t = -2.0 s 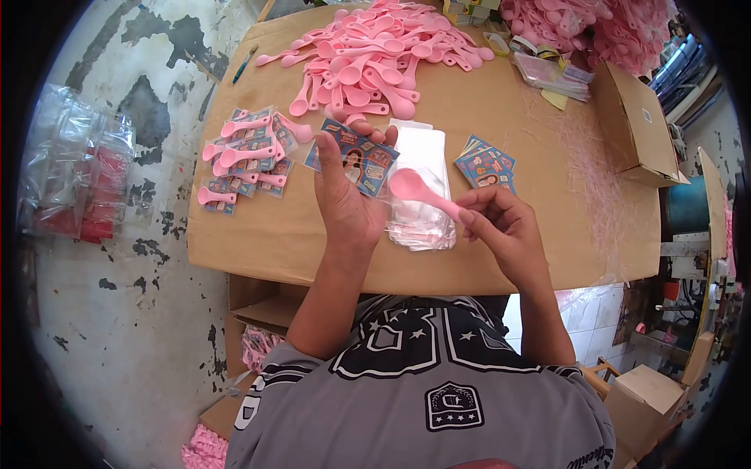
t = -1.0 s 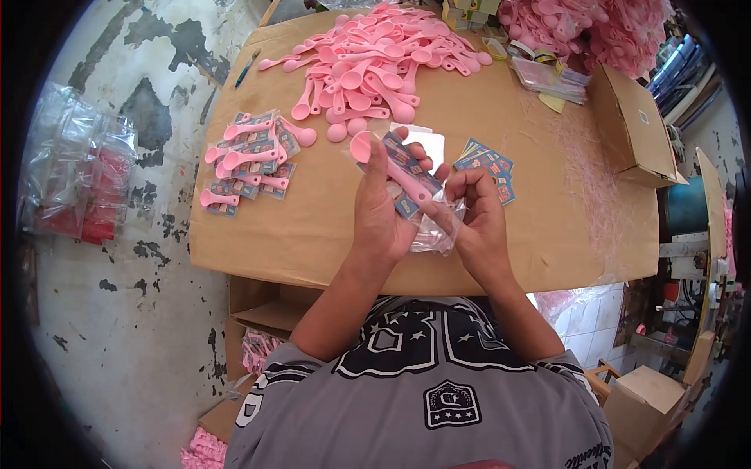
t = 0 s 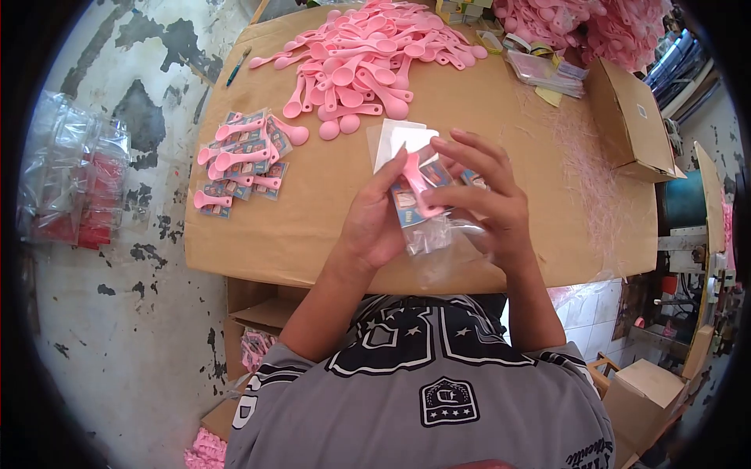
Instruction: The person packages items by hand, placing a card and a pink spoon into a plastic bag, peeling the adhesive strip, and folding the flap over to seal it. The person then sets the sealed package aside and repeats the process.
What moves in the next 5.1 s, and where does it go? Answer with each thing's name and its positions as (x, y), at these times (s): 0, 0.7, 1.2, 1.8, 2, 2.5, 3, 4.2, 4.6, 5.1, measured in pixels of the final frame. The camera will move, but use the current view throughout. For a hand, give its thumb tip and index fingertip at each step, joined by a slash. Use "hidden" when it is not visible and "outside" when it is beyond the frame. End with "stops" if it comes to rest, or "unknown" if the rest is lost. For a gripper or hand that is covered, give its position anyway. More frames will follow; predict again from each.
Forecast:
pink plastic spoon: (419, 183) hidden hidden hidden hidden hidden hidden (232, 148) stops
blue picture card with yellow back: (419, 192) (422, 223) (438, 230) (430, 213) (429, 210) (443, 222) (436, 222) (239, 151) stops
clear plastic bag: (425, 213) (423, 203) (443, 207) (430, 207) (429, 207) (443, 222) (436, 221) (235, 149) stops
blue picture card with yellow back: (474, 179) (474, 179) (474, 179) (474, 179) (474, 179) (474, 179) (474, 179) (523, 163) (468, 174) (410, 190)
clear plastic bag: hidden hidden hidden hidden hidden hidden (392, 162) (367, 165) (347, 182) (368, 195)
left hand: (389, 151)/(436, 143) (425, 193)/(417, 152) (448, 218)/(445, 166) (422, 189)/(430, 174) (413, 191)/(421, 173) (418, 209)/(425, 202) (415, 211)/(414, 172) (369, 163)/(359, 174) (341, 163)/(342, 155) (370, 165)/(372, 157)
right hand: (443, 205)/(428, 189) (458, 176)/(465, 151) (465, 169)/(468, 157) (463, 186)/(458, 178) (449, 190)/(444, 180) (475, 196)/(464, 200) (457, 206)/(457, 179) (528, 164)/(530, 163) (476, 187)/(475, 179) (428, 197)/(423, 191)

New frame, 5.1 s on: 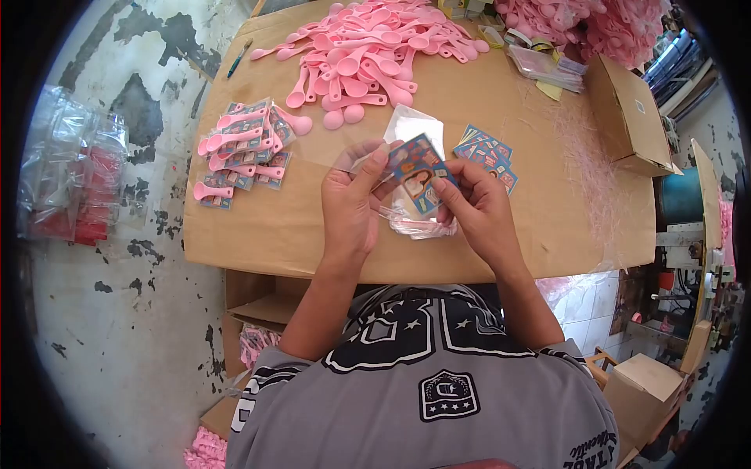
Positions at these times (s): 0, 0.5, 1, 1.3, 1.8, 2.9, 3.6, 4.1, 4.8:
pink plastic spoon: hidden hidden hidden hidden hidden (458, 85) (411, 185) (386, 167) (429, 178)
blue picture card with yellow back: (422, 174) (429, 164) (405, 178) (388, 186) (346, 175) (311, 173) (369, 154) (392, 178) (426, 190)
clear plastic bag: (375, 182) (411, 161) (403, 179) (391, 187) (353, 180) (317, 176) (381, 167) (403, 187) (436, 215)
left hand: (378, 151)/(380, 144) (417, 155)/(419, 143) (400, 159)/(389, 122) (379, 158)/(370, 116) (323, 145)/(334, 130) (270, 148)/(287, 136) (334, 129)/(359, 115) (360, 140)/(386, 130) (402, 143)/(431, 135)
right hand: (436, 183)/(430, 178) (457, 181)/(460, 173) (433, 187)/(434, 190) (410, 197)/(426, 206) (431, 188)/(436, 178) (475, 93)/(470, 80) (458, 205)/(451, 190) (427, 199)/(440, 169) (452, 198)/(434, 184)

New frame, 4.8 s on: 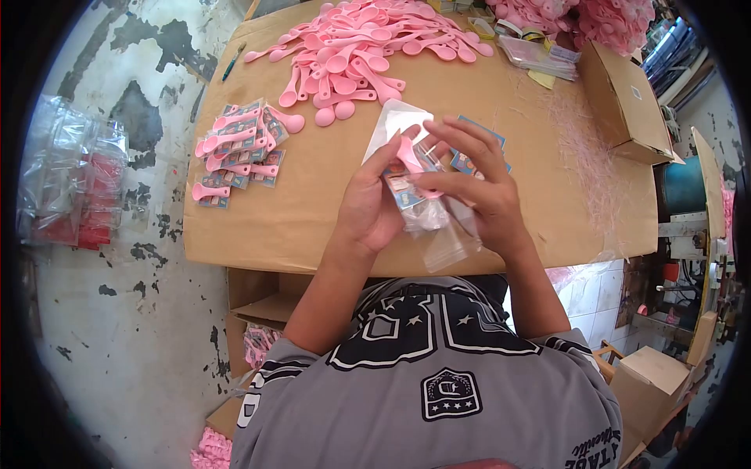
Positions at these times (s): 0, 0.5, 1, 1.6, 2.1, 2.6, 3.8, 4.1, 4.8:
pink plastic spoon: (415, 168) hidden hidden hidden hidden hidden hidden hidden (220, 169)
blue picture card with yellow back: (413, 179) (421, 197) (416, 203) (415, 196) (421, 189) (448, 206) (383, 170) (392, 173) (224, 177)
clear plastic bag: (425, 205) (423, 179) (420, 186) (415, 193) (421, 187) (449, 206) (383, 170) (392, 173) (223, 174)
left hand: (388, 135)/(418, 126) (428, 169)/(433, 149) (433, 190)/(422, 138) (420, 171)/(421, 151) (413, 167)/(416, 150) (412, 183)/(418, 180) (378, 163)/(373, 140) (388, 167)/(382, 143) (232, 171)/(219, 146)
right hand: (440, 187)/(418, 172) (452, 172)/(467, 131) (447, 146)/(446, 129) (597, 123)/(594, 109) (443, 165)/(438, 159) (476, 172)/(464, 174) (512, 161)/(504, 155) (450, 187)/(452, 176) (606, 149)/(606, 135)

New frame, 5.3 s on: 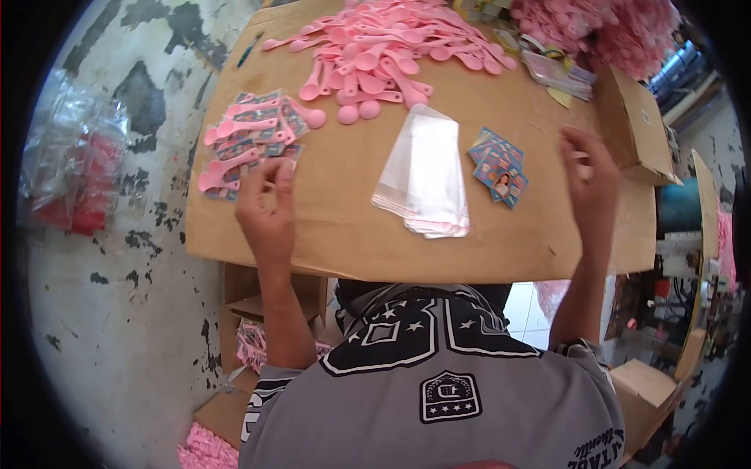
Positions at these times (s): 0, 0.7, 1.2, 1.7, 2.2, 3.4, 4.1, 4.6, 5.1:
blue picture card with yellow back: (501, 179) (518, 170) (521, 163) (443, 185) (466, 173) (419, 176) (361, 168) (341, 200) (332, 202)
clear plastic bag: (405, 162) (407, 144) (417, 165) (346, 130) (422, 170) (421, 180) (379, 173) (349, 203) (339, 205)
left hand: (291, 171)/(282, 160) (395, 156)/(383, 158) (396, 162)/(391, 168) (354, 144)/(355, 137) (419, 155)/(417, 141) (413, 152)/(387, 104) (337, 137)/(353, 125) (320, 173)/(340, 161) (312, 176)/(333, 165)
right hand: (565, 148)/(566, 136) (530, 168)/(530, 175) (521, 166)/(510, 166) (452, 188)/(451, 181) (475, 185)/(465, 183) (446, 188)/(451, 190) (447, 184)/(452, 169) (449, 26)/(455, 17) (471, 38)/(473, 40)

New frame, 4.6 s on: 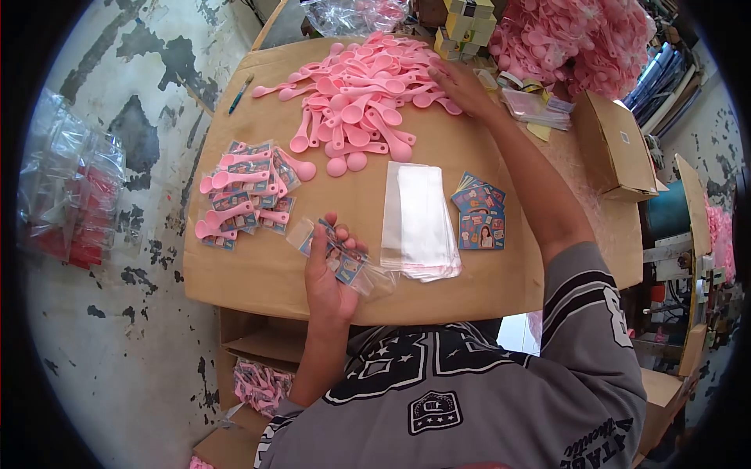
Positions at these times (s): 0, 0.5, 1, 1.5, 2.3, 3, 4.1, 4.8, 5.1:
pink plastic spoon: hidden (455, 146) (455, 144) (490, 170) (427, 264) (421, 260) hidden hidden hidden
blue picture card with yellow back: (334, 254) (327, 255) (329, 260) (322, 228) (423, 258) (420, 258) (445, 277) (461, 288) (443, 272)
clear plastic bag: (341, 258) (335, 260) (336, 264) (328, 233) (431, 263) (428, 268) (453, 259) (461, 283) (443, 268)
left hand: (313, 229)/(332, 216) (306, 231)/(325, 220) (310, 241)/(326, 228) (292, 218)/(308, 199) (402, 249)/(428, 221) (420, 242)/(443, 220) (462, 267)/(451, 221) (474, 280)/(467, 237) (455, 259)/(455, 235)
right hand: (429, 72)/(436, 61) (451, 85)/(453, 85) (453, 124)/(458, 113) (527, 153)/(525, 144) (468, 299)/(479, 287) (512, 323)/(517, 314) (494, 240)/(506, 221) (557, 218)/(563, 213) (521, 248)/(513, 242)

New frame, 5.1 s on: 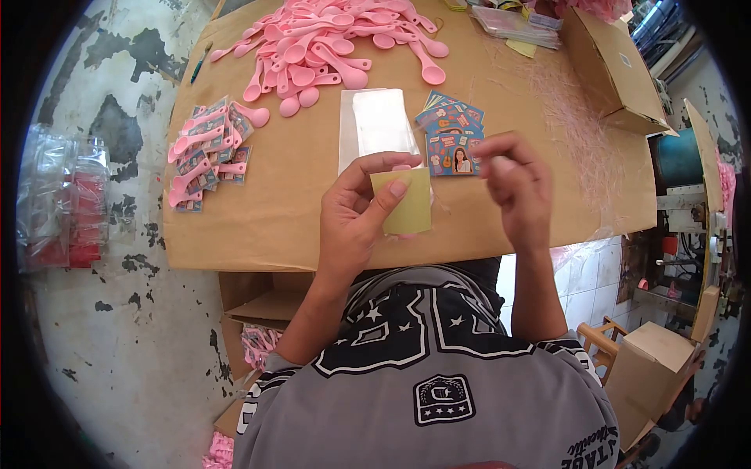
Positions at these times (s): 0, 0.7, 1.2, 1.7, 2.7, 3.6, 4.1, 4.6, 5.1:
blue picture card with yellow back: (402, 202) (413, 206) (400, 209) (252, 157) stops
clear plastic bag: (402, 197) (413, 206) (400, 206) (247, 155) stops
blue picture card with yellow back: (454, 155) (454, 155) (454, 155) (456, 154) (456, 149) (398, 167) (433, 155) (396, 168) (406, 175)
clear plastic bag: hidden (358, 137) (358, 137) (358, 137) (334, 156) (305, 163) (325, 160) (323, 178) (340, 170)
left hand: (402, 180)/(405, 153) (379, 190)/(383, 174) (370, 207)/(366, 181) (303, 175)/(295, 161) (337, 166)/(333, 161) (311, 149)/(309, 140) (339, 143)/(337, 135) (351, 153)/(350, 143) (358, 147)/(361, 138)
right hand: (496, 165)/(484, 158) (443, 175)/(433, 177) (426, 186)/(430, 163) (463, 160)/(475, 135) (474, 149)/(473, 146) (416, 170)/(415, 168) (451, 163)/(449, 158) (410, 172)/(409, 171) (422, 178)/(419, 175)

